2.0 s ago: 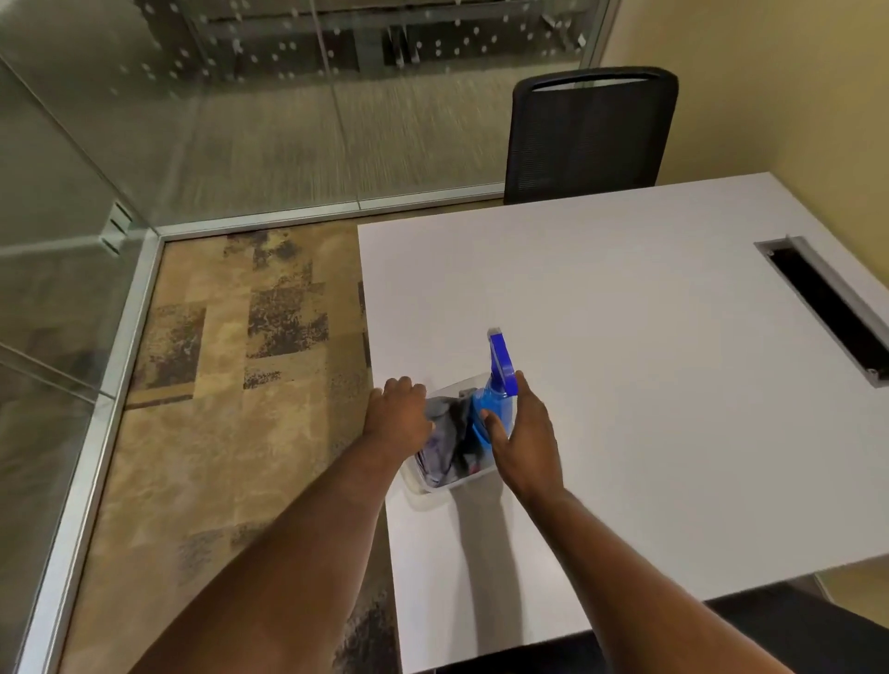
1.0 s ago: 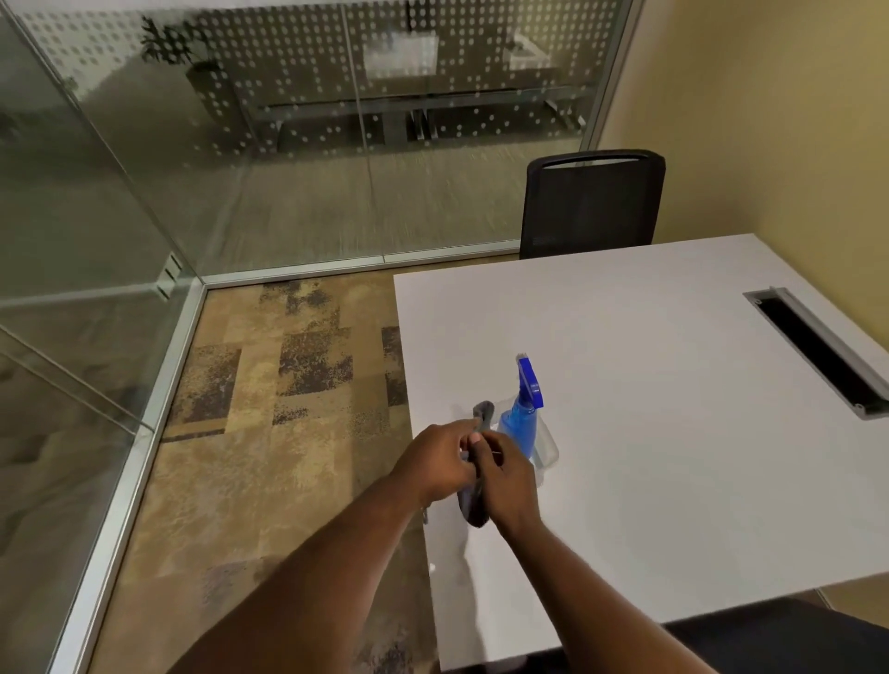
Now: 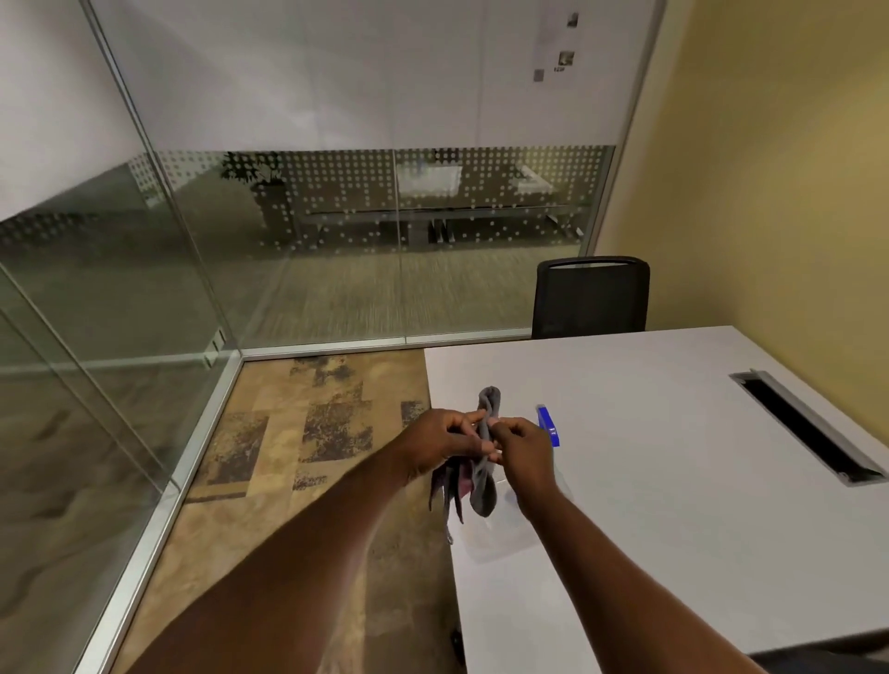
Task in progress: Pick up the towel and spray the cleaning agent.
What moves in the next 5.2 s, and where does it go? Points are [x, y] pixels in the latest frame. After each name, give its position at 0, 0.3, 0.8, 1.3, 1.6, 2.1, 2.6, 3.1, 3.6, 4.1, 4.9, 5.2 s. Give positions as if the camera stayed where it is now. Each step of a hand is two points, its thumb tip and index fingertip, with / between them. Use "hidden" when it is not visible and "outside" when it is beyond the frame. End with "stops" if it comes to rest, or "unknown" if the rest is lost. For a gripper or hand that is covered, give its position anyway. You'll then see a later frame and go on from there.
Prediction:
gray and pink towel: [472, 466] [475, 434] [463, 438] [477, 469] [493, 471] [457, 465] [450, 420] [467, 413] [465, 394] [477, 403] [457, 427] [464, 438]
left hand: [492, 452]/[481, 453] [472, 407]/[456, 414] [410, 347]/[398, 359] [430, 407]/[450, 389] [468, 425]/[474, 429] [456, 384]/[457, 391] [439, 357]/[445, 367] [448, 371]/[425, 329] [437, 360]/[433, 355] [464, 378]/[469, 378] [439, 396]/[450, 407] [447, 410]/[458, 420]
right hand: [494, 420]/[486, 432] [511, 407]/[509, 422] [496, 393]/[485, 415] [465, 410]/[455, 421] [474, 399]/[471, 413] [522, 363]/[524, 388] [499, 377]/[515, 366] [494, 377]/[507, 348] [496, 362]/[504, 361] [510, 335]/[507, 335] [541, 410]/[558, 403] [539, 449]/[567, 432]

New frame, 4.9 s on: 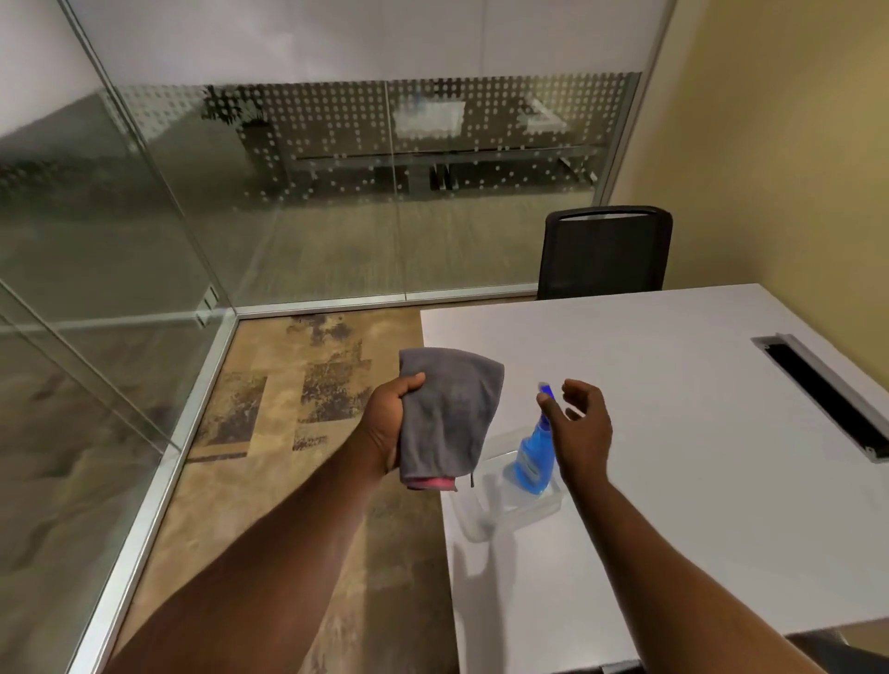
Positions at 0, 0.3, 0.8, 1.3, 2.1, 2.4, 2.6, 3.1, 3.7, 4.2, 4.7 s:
gray and pink towel: [447, 416] [456, 425] [457, 431] [455, 405] [269, 253] [138, 213] [85, 215] [24, 218] [30, 214] [3, 189] [21, 191]
blue spray bottle: [536, 447] [536, 447] [538, 447] [538, 436] [391, 338] [306, 358] [261, 397] [258, 430] [235, 447] [250, 466] [297, 437]
left hand: [426, 381]/[439, 392] [437, 394]/[450, 404] [439, 404]/[451, 414] [436, 374]/[442, 384] [211, 216]/[248, 220] [26, 157]/[94, 167] outside/[35, 164] outside outside outside outside
right hand: [544, 397]/[564, 388] [540, 435]/[573, 415] [529, 437]/[542, 427] [529, 427]/[541, 426] [345, 277]/[365, 249] [212, 251]/[242, 263] [91, 247]/[149, 294] outside/[94, 329] outside/[5, 365] outside/[17, 388] [98, 335]/[146, 358]

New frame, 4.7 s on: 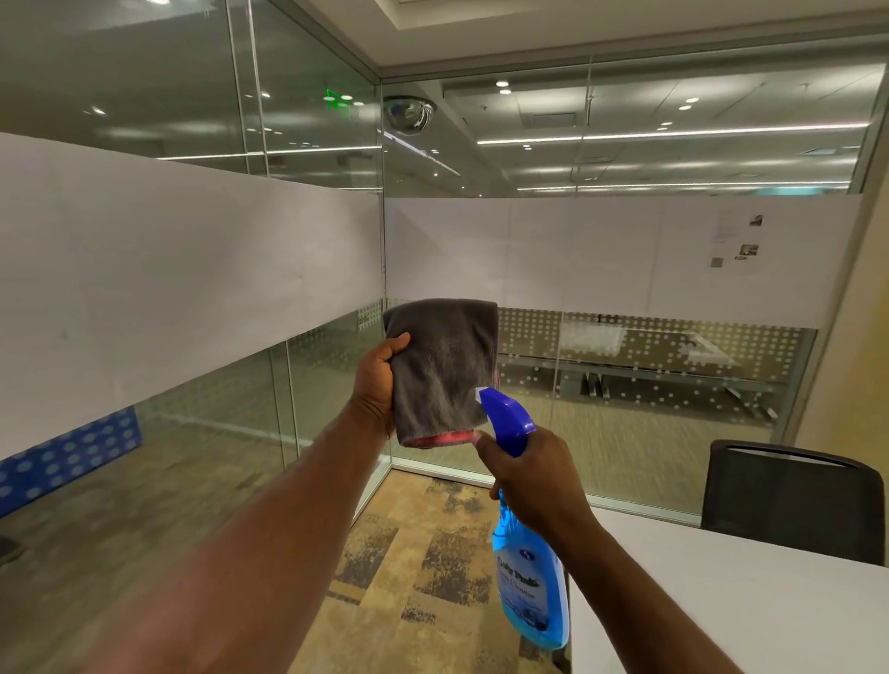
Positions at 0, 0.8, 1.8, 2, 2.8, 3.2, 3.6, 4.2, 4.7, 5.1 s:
gray and pink towel: [443, 371] [460, 391] [472, 394] [478, 398] [549, 435] [548, 433] [545, 438] [584, 468] [596, 520] [595, 558]
blue spray bottle: [525, 535] [543, 508] [536, 531] [551, 544] [660, 504] [647, 496] [645, 510] [700, 565] [715, 591] [713, 624]
left hand: [410, 339]/[421, 344] [436, 359]/[442, 365] [445, 365]/[454, 370] [451, 368]/[461, 372] [529, 404]/[537, 412] [539, 403]/[551, 411] [532, 410]/[544, 417] [563, 437]/[573, 446] [573, 490]/[582, 495] [578, 525]/[580, 534]
right hand: [478, 438]/[495, 453] [501, 407]/[515, 425] [482, 459]/[498, 472] [493, 471]/[509, 474] [612, 437]/[624, 453] [569, 430]/[584, 440] [574, 440]/[589, 447] [651, 510]/[663, 514] [681, 571]/[686, 562] [689, 632]/[693, 617]

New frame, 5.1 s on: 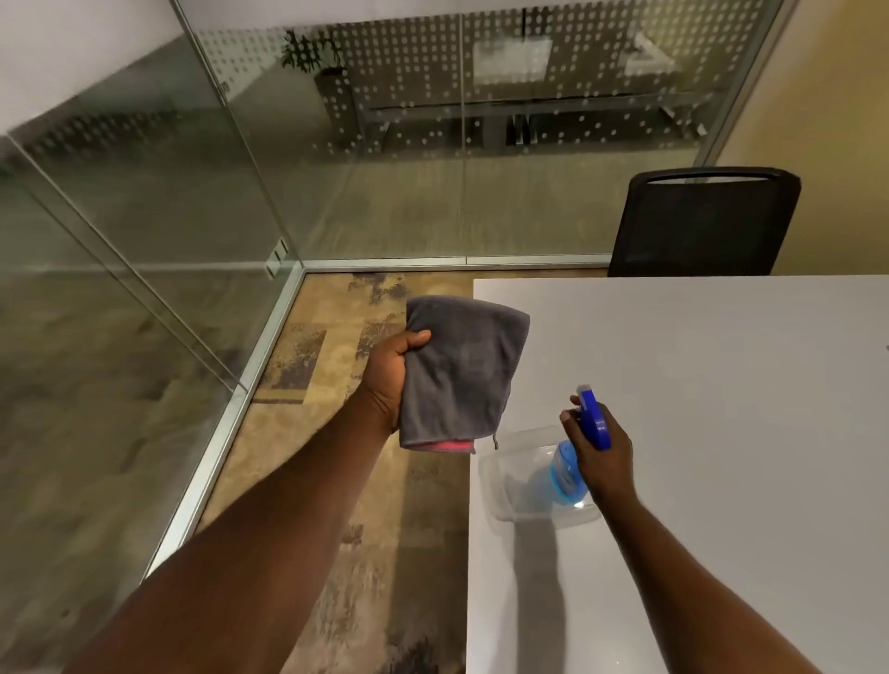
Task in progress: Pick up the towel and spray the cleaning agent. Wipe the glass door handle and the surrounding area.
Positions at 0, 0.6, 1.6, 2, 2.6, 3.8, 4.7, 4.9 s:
gray and pink towel: [460, 371] [452, 355] [133, 354] outside outside outside outside outside
left hand: [434, 340]/[444, 345] [420, 323]/[435, 328] [51, 330]/[96, 320] outside unknown
right hand: [567, 416]/[571, 403] [562, 437]/[610, 400] [132, 325]/[138, 300] outside outside outside outside outside

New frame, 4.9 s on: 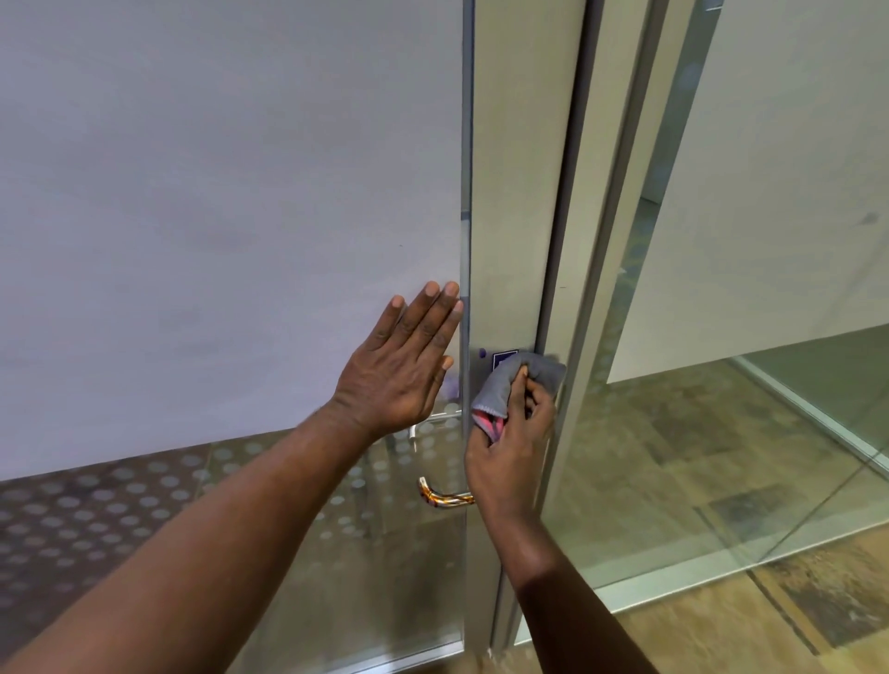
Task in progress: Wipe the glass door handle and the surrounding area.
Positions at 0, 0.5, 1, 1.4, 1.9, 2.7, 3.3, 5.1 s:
gray and pink towel: [511, 389] [510, 407] [495, 375] [487, 401] [487, 367] [497, 422] [485, 368] [547, 438]
left hand: [446, 351]/[453, 294] [446, 350]/[452, 294] [443, 349]/[451, 294] [441, 348]/[452, 295] [438, 349]/[449, 294] [421, 348]/[453, 294] [428, 348]/[453, 295] [535, 376]/[518, 367]
right hand: [473, 421]/[524, 368] [477, 426]/[521, 387] [471, 388]/[520, 345] [481, 416]/[494, 380] [476, 371]/[490, 345] [491, 434]/[473, 411] [493, 353]/[480, 330] [643, 382]/[569, 384]

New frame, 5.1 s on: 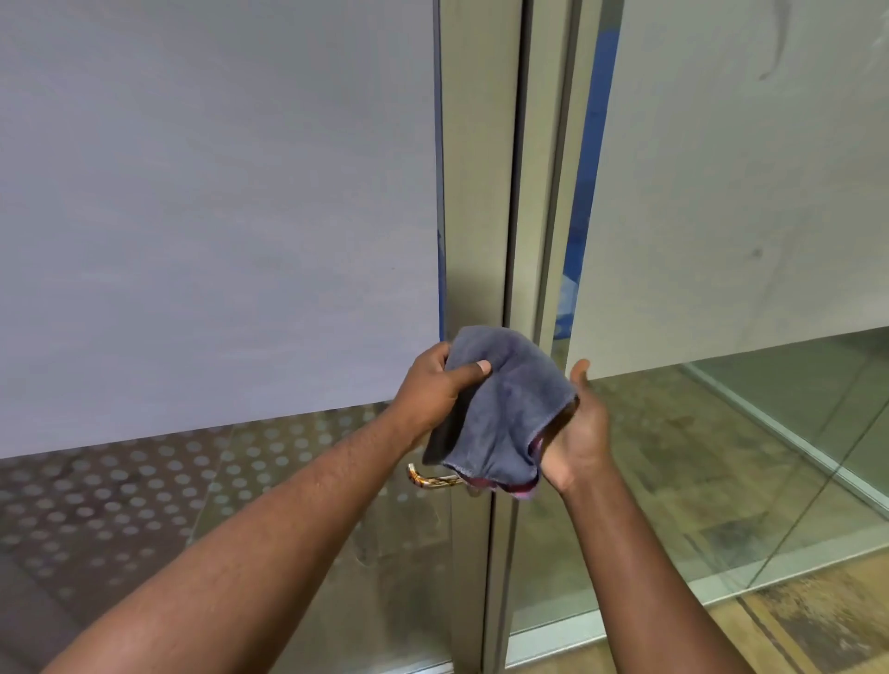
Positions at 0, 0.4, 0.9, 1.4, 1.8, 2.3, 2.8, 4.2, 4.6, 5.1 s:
gray and pink towel: [500, 409] [487, 411] [465, 409] [471, 418] [491, 411] [501, 399] [462, 346] [468, 337] [471, 379] [466, 395]
left hand: [489, 361]/[479, 357] [464, 356]/[440, 314] [443, 359]/[462, 359] [457, 416]/[454, 378] [467, 388]/[462, 390] [423, 345]/[427, 336] [396, 335]/[416, 295] stops
right hand: [568, 366]/[517, 370] [527, 389]/[559, 343] [487, 400]/[526, 325] [509, 397]/[512, 389] [514, 389]/[526, 371] [520, 389]/[524, 372] [453, 375]/[460, 344] [456, 387]/[462, 337] [466, 424]/[467, 385] [480, 383]/[476, 361]

